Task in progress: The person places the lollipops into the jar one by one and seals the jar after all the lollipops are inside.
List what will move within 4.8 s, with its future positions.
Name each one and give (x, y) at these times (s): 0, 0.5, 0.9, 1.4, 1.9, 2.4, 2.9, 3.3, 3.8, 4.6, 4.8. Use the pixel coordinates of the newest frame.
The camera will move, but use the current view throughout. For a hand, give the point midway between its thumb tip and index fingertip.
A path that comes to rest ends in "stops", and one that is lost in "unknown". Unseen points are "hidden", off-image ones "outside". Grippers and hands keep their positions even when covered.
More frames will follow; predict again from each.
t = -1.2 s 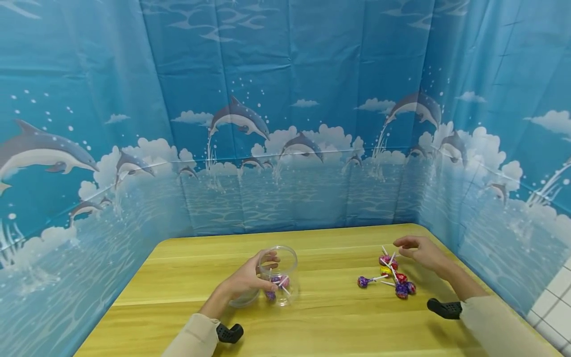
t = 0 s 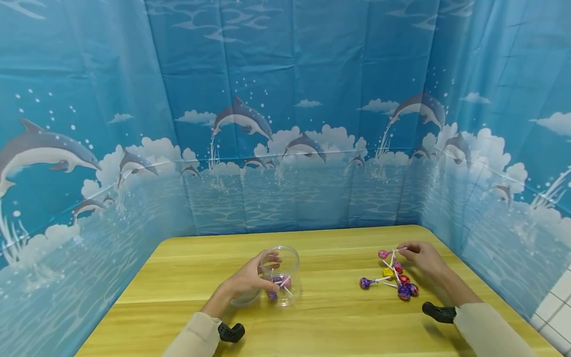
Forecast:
pink lollipop: (383, 254) (380, 250) (377, 246) (367, 245) (350, 244) (336, 244) (319, 244) (303, 246) (283, 263) (282, 298) (282, 298)
right hand: (407, 249) (405, 245) (401, 241) (390, 238) (373, 236) (358, 235) (341, 235) (325, 236) (302, 248) (292, 258) (294, 254)

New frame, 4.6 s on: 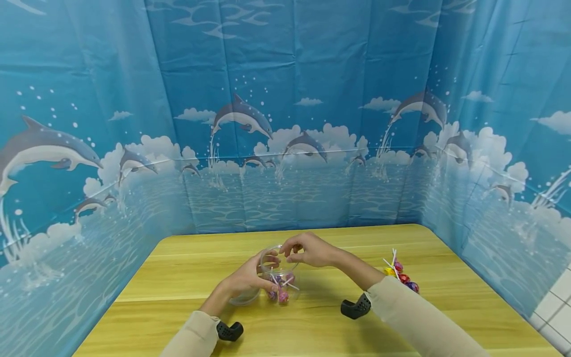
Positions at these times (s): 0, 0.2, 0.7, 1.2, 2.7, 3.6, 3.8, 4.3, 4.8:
pink lollipop: (398, 267) (398, 267) (398, 267) (398, 267) (398, 267) (400, 267) (403, 265) (397, 261) (388, 249)
right hand: (292, 257) (294, 253) (314, 248) (336, 245) (402, 242) (399, 252) (401, 250) (401, 246) (400, 241)

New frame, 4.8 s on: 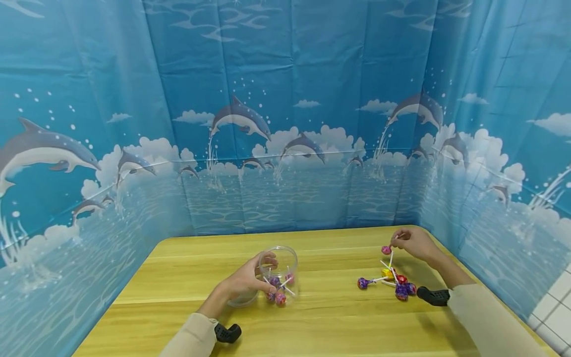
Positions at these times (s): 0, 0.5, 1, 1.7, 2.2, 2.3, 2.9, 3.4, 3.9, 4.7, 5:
pink lollipop: (386, 250) (378, 246) (355, 239) (327, 239) (303, 244) (296, 248) (284, 271) (292, 287) stops
right hand: (398, 242) (392, 237) (375, 233) (351, 236) (326, 237) (319, 240) (295, 258) (294, 259) (309, 250) (340, 244) (350, 242)

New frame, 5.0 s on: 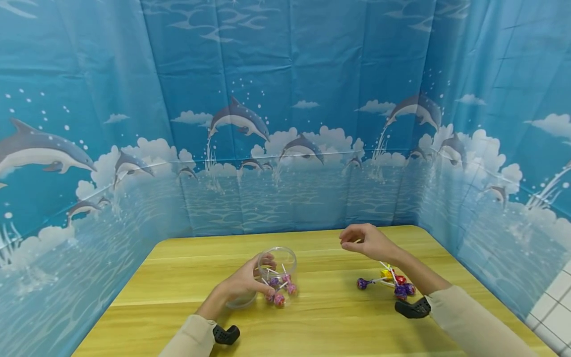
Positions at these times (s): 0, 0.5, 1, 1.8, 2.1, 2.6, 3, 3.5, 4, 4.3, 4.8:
yellow lollipop: (386, 274) (386, 274) (386, 274) (387, 274) (384, 272) (378, 261) (367, 257) (351, 253) (324, 247) (302, 244) (273, 266)
right hand: (349, 243) (368, 242) (387, 243) (397, 258) (397, 257) (391, 250) (382, 245) (366, 240) (342, 236) (320, 232) (285, 251)

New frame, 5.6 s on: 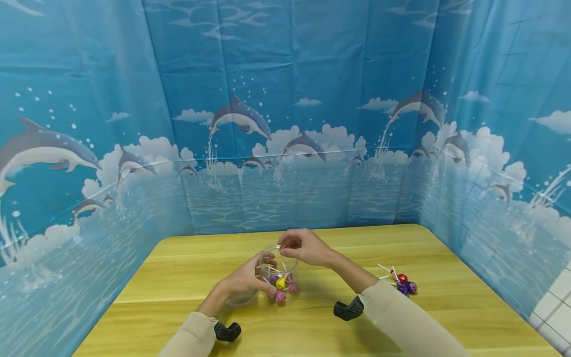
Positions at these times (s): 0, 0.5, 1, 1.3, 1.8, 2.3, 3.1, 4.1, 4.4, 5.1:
purple lollipop: (403, 290) (403, 290) (403, 290) (403, 290) (403, 290) (403, 290) (402, 291) (379, 272) (368, 266) (354, 261)
right hand: (288, 249) (308, 244) (330, 246) (346, 247) (369, 250) (389, 257) (398, 270) (392, 252) (385, 247) (372, 243)

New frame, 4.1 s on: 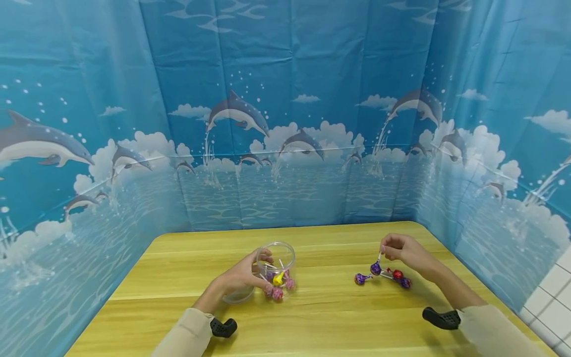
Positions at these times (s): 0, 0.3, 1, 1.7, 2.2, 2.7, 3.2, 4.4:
purple lollipop: (376, 269) (365, 263) (351, 258) (325, 250) (302, 246) (282, 266) (284, 283) (284, 283)
right hand: (389, 249) (382, 244) (369, 240) (344, 233) (320, 228) (292, 245) (287, 258) (318, 244)

